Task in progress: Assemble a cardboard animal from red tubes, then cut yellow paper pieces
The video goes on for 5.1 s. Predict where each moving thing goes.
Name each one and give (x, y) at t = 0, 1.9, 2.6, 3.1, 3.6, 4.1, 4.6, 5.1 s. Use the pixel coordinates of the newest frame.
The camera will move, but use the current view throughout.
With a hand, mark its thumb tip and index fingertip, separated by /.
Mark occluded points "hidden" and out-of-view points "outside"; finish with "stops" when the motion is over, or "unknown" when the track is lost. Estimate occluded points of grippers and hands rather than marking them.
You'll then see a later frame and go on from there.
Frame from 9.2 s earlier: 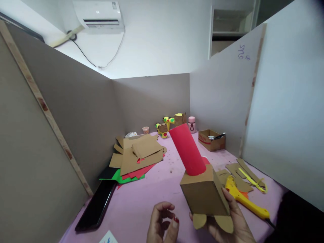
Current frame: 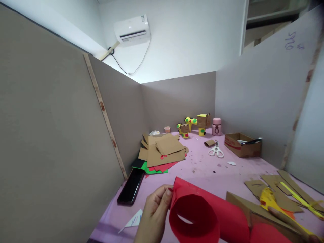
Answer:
cardboard animal with red tube body and box head: (228, 217) (226, 187) (205, 173) (217, 183) (214, 192) (204, 185) (202, 186) (206, 176)
left hand: (174, 188)/(176, 203) (200, 208)/(193, 182) (209, 201)/(240, 206) (215, 197)/(228, 163) (222, 204)/(232, 168) (211, 196)/(204, 176) (215, 227)/(215, 206) (213, 221)/(209, 203)

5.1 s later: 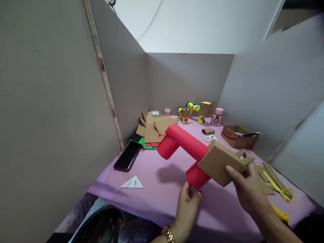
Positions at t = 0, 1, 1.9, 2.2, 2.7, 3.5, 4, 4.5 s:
cardboard animal with red tube body and box head: (202, 155) (216, 158) (210, 156) (208, 156) (208, 155) (210, 168) stops
left hand: (200, 191)/(199, 178) (219, 199)/(222, 218) (213, 193)/(215, 188) (205, 189)/(204, 178) (207, 190)/(212, 188) (174, 173)/(164, 161) (182, 172)/(168, 154) (183, 173)/(173, 154)
right hand: (226, 164)/(241, 148) (246, 166)/(252, 156) (236, 160)/(236, 157) (233, 161)/(230, 160) (234, 160)/(230, 158) (230, 185)/(254, 162) (228, 184)/(250, 160) (228, 183)/(241, 158)

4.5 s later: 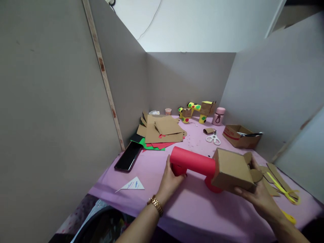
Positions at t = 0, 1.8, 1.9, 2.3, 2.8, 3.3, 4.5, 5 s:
cardboard animal with red tube body and box head: (212, 168) (221, 168) (221, 167) (219, 169) (217, 168) (215, 166) stops
left hand: (184, 175)/(174, 155) (176, 165)/(180, 166) (174, 166)/(176, 165) (180, 176)/(187, 169) (184, 176)/(188, 168) (186, 174)/(184, 165) stops
right hand: (232, 185)/(245, 159) (245, 179)/(259, 155) unknown

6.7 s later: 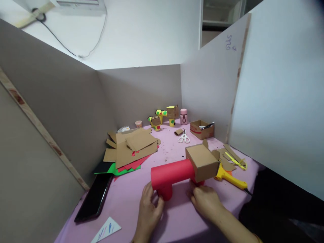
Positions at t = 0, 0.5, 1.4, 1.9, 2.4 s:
left hand: (161, 194)/(161, 182) (162, 195)/(162, 181) (164, 204)/(164, 185) (165, 203)/(165, 186) (163, 196)/(163, 183)
right hand: (192, 191)/(192, 186) (195, 193)/(192, 186) (177, 206)/(177, 192) (170, 195)/(170, 182) (175, 192)/(176, 181)

